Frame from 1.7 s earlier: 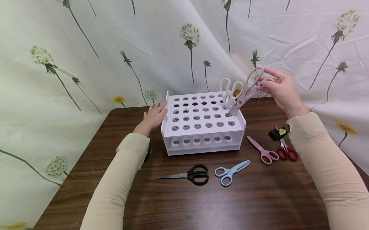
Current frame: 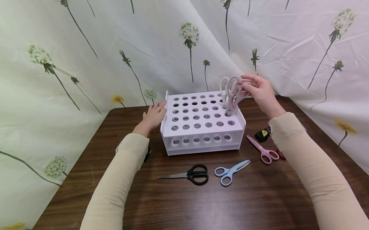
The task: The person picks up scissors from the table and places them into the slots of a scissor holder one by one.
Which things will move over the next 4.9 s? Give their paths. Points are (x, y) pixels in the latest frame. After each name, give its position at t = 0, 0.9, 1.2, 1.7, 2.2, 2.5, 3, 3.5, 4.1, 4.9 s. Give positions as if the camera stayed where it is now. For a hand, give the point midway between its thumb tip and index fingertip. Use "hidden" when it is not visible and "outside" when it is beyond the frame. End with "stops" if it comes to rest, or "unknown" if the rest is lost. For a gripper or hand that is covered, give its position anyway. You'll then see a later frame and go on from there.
right hand: (233, 81) (230, 80) (228, 81) (229, 83) (229, 82) (232, 83) (240, 85) (247, 88) (258, 92) (270, 99)

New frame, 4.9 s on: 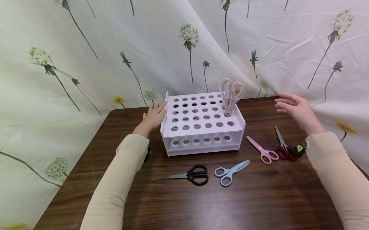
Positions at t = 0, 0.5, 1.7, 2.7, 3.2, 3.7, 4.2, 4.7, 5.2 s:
right hand: (269, 99) (273, 104) (278, 121) (274, 135) (276, 138) (277, 142) (278, 144) (280, 142) (281, 137)

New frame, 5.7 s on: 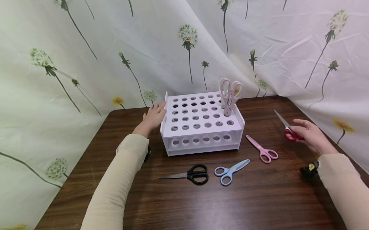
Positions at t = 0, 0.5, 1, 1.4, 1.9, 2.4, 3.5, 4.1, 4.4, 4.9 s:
red-handled scissors: (288, 127) (288, 119) (288, 112) (287, 107) (286, 104) (282, 100) (266, 100) (265, 100) (263, 101) (260, 103)
right hand: (283, 124) (284, 119) (282, 113) (281, 107) (281, 103) (280, 101) (274, 96) (269, 93) (267, 93) (264, 92)

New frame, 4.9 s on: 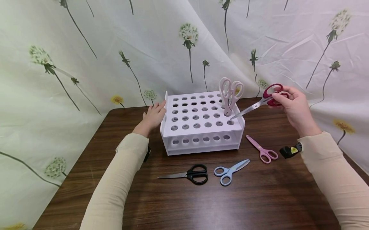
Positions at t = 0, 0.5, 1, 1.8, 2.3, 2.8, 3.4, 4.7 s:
red-handled scissors: (261, 103) (257, 104) (252, 104) (248, 105) (244, 107) (240, 109) (236, 114) (233, 118)
right hand: (265, 92) (260, 92) (256, 92) (253, 94) (248, 96) (243, 97) (237, 102) (237, 105)

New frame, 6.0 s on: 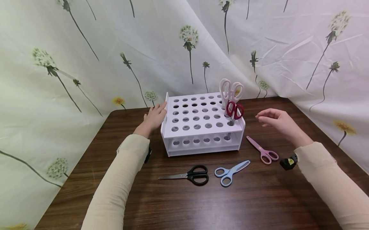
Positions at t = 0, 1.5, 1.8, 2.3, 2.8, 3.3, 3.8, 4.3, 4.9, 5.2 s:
pink scissors: (261, 150) (261, 150) (261, 150) (261, 150) (261, 150) (261, 150) (261, 150) (262, 148) (268, 138) (274, 127)
right hand: (250, 117) (258, 132) (258, 135) (257, 141) (256, 145) (256, 148) (259, 150) (259, 147) (264, 134) (273, 123)

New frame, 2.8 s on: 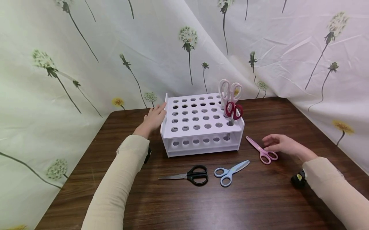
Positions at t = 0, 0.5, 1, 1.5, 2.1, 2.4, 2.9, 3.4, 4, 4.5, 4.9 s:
pink scissors: (260, 150) (260, 150) (260, 151) (261, 149) (267, 139) (273, 128) (277, 110) (274, 102) (265, 98) (258, 100) (254, 101)
right hand: (256, 145) (256, 149) (258, 150) (259, 147) (263, 134) (272, 123) (280, 106) (277, 98) (269, 95) (260, 94) (255, 94)

